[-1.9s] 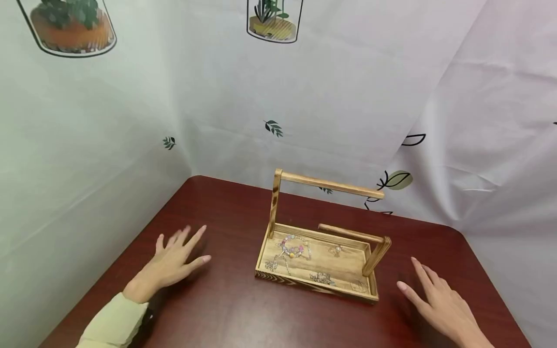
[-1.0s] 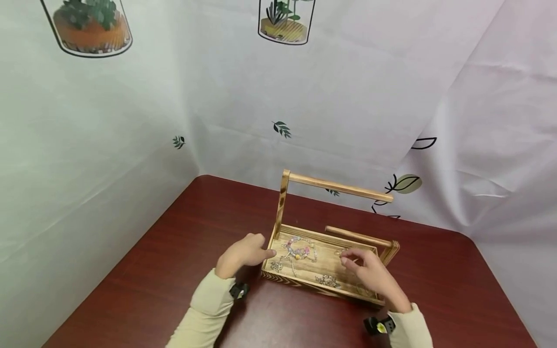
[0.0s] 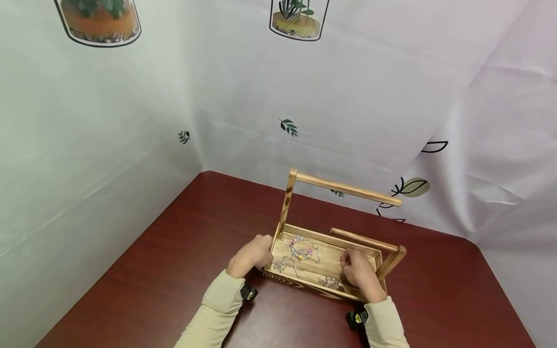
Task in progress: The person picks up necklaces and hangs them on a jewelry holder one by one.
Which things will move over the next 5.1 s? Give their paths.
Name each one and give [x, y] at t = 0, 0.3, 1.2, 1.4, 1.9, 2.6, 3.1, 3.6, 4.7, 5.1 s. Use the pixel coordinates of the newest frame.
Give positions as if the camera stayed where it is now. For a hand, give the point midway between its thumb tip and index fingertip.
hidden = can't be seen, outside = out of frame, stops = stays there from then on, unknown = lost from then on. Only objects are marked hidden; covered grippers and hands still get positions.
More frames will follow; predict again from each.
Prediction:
thin gold necklace with small pendant: hidden hidden [348, 256] [348, 256] [347, 264] [343, 271] [352, 271] [355, 269] [334, 253] [329, 247]
right hand: [343, 265] [344, 266] [348, 285] [350, 282] [349, 266] [355, 263] [359, 255] [354, 253] [341, 234] [330, 226]

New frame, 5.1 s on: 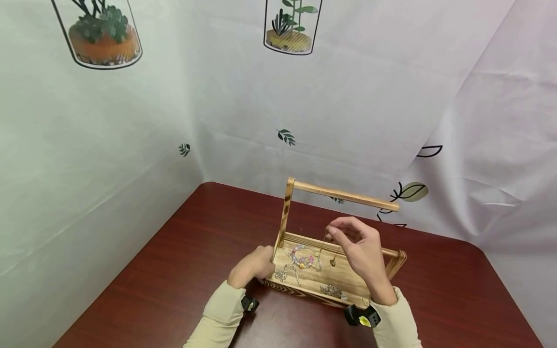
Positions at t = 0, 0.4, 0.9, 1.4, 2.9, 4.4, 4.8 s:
thin gold necklace with small pendant: [327, 252] [315, 239] [323, 230] [333, 233] [388, 237] [387, 227] [380, 224]
right hand: [328, 231] [318, 219] [321, 213] [335, 217] [399, 219] [396, 199] [388, 200]

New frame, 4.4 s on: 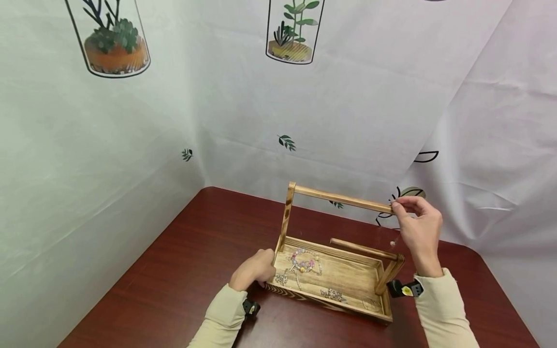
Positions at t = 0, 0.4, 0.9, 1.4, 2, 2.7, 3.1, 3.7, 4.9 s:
thin gold necklace with small pendant: [386, 229] [379, 227] [362, 224] [343, 222] [324, 221] [305, 224] [294, 224] [294, 219] [294, 219]
right hand: [394, 202] [387, 203] [370, 202] [349, 200] [325, 202] [300, 204] [287, 206] [284, 213] [304, 277]

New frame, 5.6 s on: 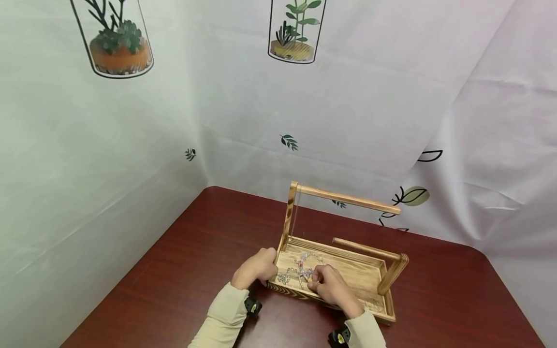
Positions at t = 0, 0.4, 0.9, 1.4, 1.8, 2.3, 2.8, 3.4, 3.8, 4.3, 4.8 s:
colorful beaded necklace: [305, 268] [308, 272] [313, 270] [318, 270] [323, 267] [323, 261] [321, 255] [322, 242] [319, 237] [322, 240] [332, 242]
right hand: [310, 287] [312, 277] [318, 270] [326, 266] [328, 256] [327, 245] [329, 231] [330, 214] [331, 209] [334, 212] [343, 216]

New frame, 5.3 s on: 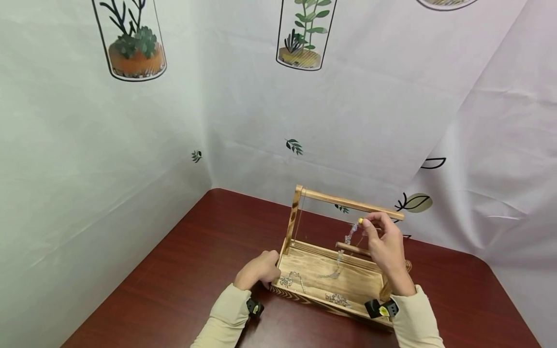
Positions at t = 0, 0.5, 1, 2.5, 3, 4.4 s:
colorful beaded necklace: [348, 246] [365, 248] [384, 250] [393, 239] [381, 232] [336, 230]
right hand: [362, 222] [381, 225] [404, 225] [415, 206] [405, 202] [346, 205]

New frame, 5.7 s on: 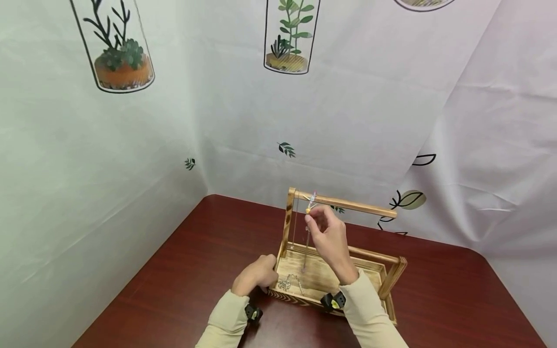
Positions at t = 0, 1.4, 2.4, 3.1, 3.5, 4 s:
right hand: [305, 218] [299, 217] [300, 288] [304, 296] [301, 289] [298, 277]

